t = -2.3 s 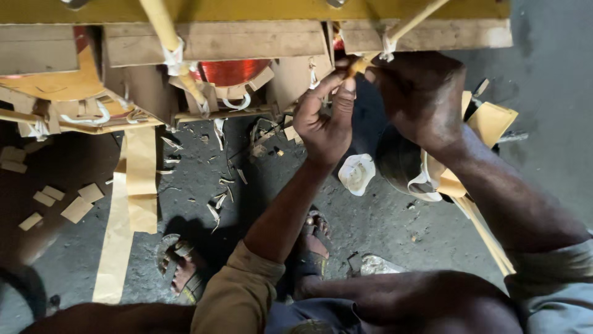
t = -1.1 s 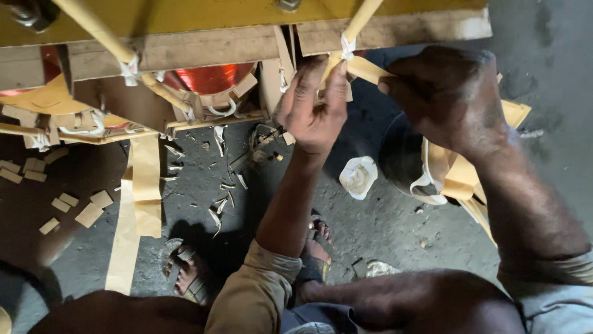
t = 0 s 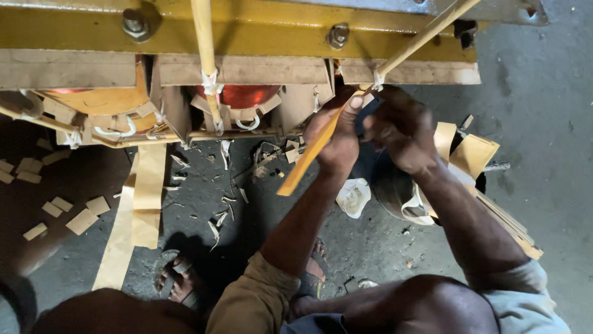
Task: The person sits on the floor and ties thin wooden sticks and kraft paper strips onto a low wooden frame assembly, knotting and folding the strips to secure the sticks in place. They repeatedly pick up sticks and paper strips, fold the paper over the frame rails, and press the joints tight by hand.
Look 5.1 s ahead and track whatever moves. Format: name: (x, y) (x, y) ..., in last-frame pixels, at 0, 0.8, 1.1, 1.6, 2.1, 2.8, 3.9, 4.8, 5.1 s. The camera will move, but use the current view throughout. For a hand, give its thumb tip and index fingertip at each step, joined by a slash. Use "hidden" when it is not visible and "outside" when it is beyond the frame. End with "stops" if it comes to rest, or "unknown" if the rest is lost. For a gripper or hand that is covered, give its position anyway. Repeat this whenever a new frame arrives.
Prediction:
narrow folded kraft paper strip: (315, 148) (314, 97) (312, 98) (304, 140) (291, 126) (348, 94) (383, 88) (426, 113) (416, 127)
left hand: (357, 100)/(358, 102) (342, 99)/(345, 94) (340, 96)/(347, 98) (364, 144)/(324, 101) (384, 136)/(338, 104) (360, 114)/(337, 104) (350, 98)/(347, 90) (355, 95)/(350, 76) (357, 103)/(347, 81)
right hand: (370, 122)/(370, 98) (354, 101)/(350, 107) (353, 87)/(356, 93) (350, 87)/(351, 98) (351, 100)/(350, 105) (354, 110)/(357, 82) (360, 115)/(356, 115) (381, 98)/(383, 93) (373, 106)/(376, 100)

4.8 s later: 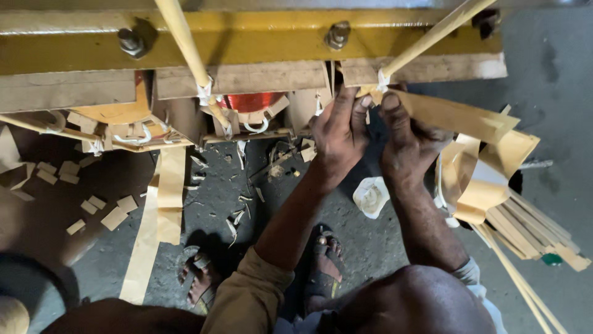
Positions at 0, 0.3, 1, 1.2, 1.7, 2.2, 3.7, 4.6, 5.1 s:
narrow folded kraft paper strip: (445, 113) (433, 129) (301, 100) (294, 101) (304, 102) (316, 107) (351, 92) (380, 93) (395, 92)
left hand: (367, 97)/(359, 78) (368, 106)/(356, 84) (338, 88)/(348, 91) (334, 90)/(342, 88) (335, 128)/(325, 104) (406, 146)/(351, 97) (345, 118)/(329, 89) (355, 98)/(335, 88) (349, 99)/(332, 89)
right hand: (394, 99)/(397, 94) (385, 108)/(389, 101) (368, 96)/(367, 80) (350, 96)/(347, 85) (351, 90)/(357, 81) (355, 105)/(355, 88) (359, 99)/(377, 93) (373, 111)/(400, 99) (378, 135)/(373, 108)

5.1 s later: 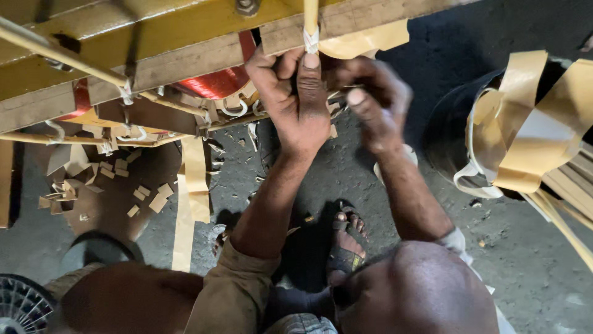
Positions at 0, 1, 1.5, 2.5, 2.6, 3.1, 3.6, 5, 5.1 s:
narrow folded kraft paper strip: (363, 41) (317, 106) (299, 95) hidden hidden (307, 53) (306, 51) (337, 37) (345, 35)
left hand: (309, 60)/(287, 53) (327, 77)/(305, 45) (304, 55)/(302, 46) (346, 118)/(263, 70) (348, 118)/(267, 65) (340, 116)/(268, 49) (321, 64)/(273, 39) (347, 72)/(284, 13) (355, 76)/(320, 18)
right hand: (353, 96)/(352, 65) (301, 101)/(309, 86) (334, 69)/(334, 47) (302, 51)/(305, 42) (301, 51)/(305, 38) (305, 73)/(311, 39) (341, 49)/(357, 18) (345, 57)/(386, 14) (342, 63)/(381, 36)

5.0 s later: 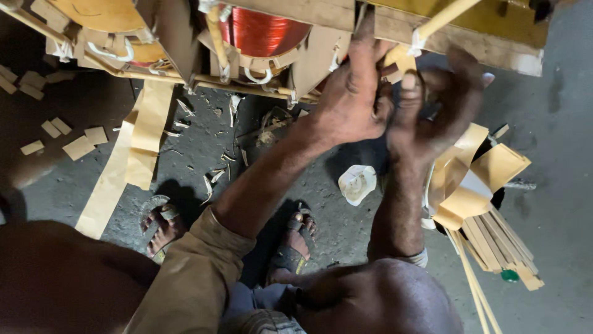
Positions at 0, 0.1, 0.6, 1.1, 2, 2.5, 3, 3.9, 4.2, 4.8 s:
narrow folded kraft paper strip: (402, 59) (405, 60) (387, 66) (381, 72) (358, 54) (375, 60) (378, 62) hidden hidden (378, 64)
left hand: (384, 92)/(369, 13) (383, 98)/(383, 33) (399, 70)/(392, 44) (389, 69)/(385, 58) (360, 126)/(342, 80) (408, 105)/(359, 60) (366, 78)/(321, 23) (357, 68)/(292, 33) (356, 60)/(286, 26) (358, 96)/(310, 23)
right hand: (405, 79)/(455, 61) (403, 84)/(446, 77) (360, 79)/(378, 89) (427, 83)/(412, 74) (373, 61)/(369, 66) (366, 74)/(369, 58) (381, 85)/(392, 67) (409, 141)/(416, 136) (335, 208)/(344, 198) (336, 191)/(357, 173)

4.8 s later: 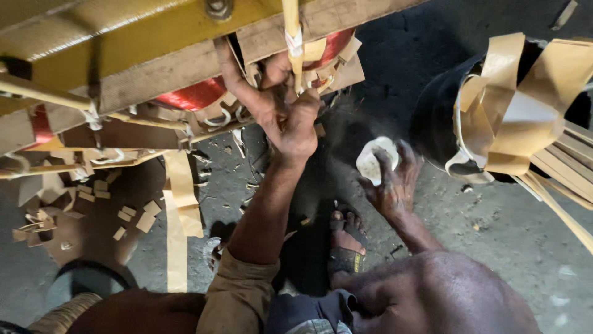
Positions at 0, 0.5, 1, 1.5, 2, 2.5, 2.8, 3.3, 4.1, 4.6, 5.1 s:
narrow folded kraft paper strip: (311, 51) (293, 64) (292, 62) (297, 59) (306, 52) (307, 52) (302, 53) hidden hidden hidden hidden
short wide kraft paper strip: (184, 195) (184, 195) (184, 195) (184, 195) (184, 195) (184, 195) (184, 195) (184, 195) (184, 195) (188, 186) (224, 205)
left hand: (309, 92)/(223, 54) (302, 103)/(219, 55) (303, 102)/(221, 54) (309, 96)/(226, 51) (329, 70)/(261, 57) (293, 66)/(255, 48) (280, 59)/(237, 48) (276, 78)/(228, 89) (209, 249)/(219, 228) (189, 226)/(206, 211) (258, 219)/(249, 201)
right hand: (364, 177)/(376, 152) (292, 91)/(318, 38) (302, 100)/(311, 48) (308, 53)/(313, 52) (309, 58)/(313, 49) (303, 146)/(297, 122) (339, 147)/(344, 129) (391, 125)/(408, 103) (310, 171)/(309, 148) (299, 226)/(288, 207) (277, 234)/(265, 174)

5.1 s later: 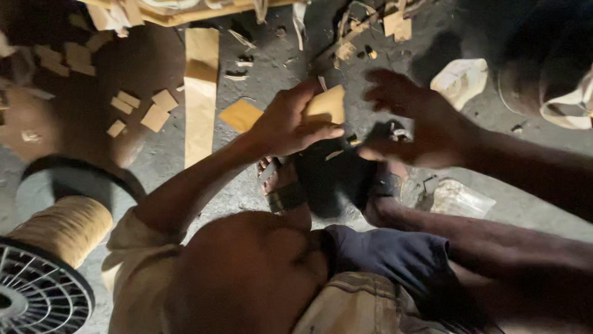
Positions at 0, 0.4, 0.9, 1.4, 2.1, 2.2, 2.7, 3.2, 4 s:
short wide kraft paper strip: (301, 109) (334, 102) (333, 105) (339, 92) (365, 80) (370, 89) (422, 132) (341, 129) (348, 140)
long kraft paper strip: (199, 107) (199, 107) (199, 107) (199, 107) (195, 69) (194, 66) (197, 104) (199, 116) (199, 116)
left hand: (335, 134)/(321, 108) (310, 123)/(312, 107) (299, 110)/(293, 118) (295, 100)/(296, 106) (243, 82)/(225, 59) (232, 82)/(213, 55) (215, 89)/(180, 52) (290, 133)/(291, 129) (274, 150)/(291, 148)
right hand: (372, 156)/(372, 76) (379, 89)/(386, 47) (380, 87)/(380, 61) (382, 75)/(393, 53) (407, 61)/(424, 32) (408, 62)/(426, 27) (470, 114)/(484, 86) (373, 110)/(390, 82) (405, 136)/(408, 102)

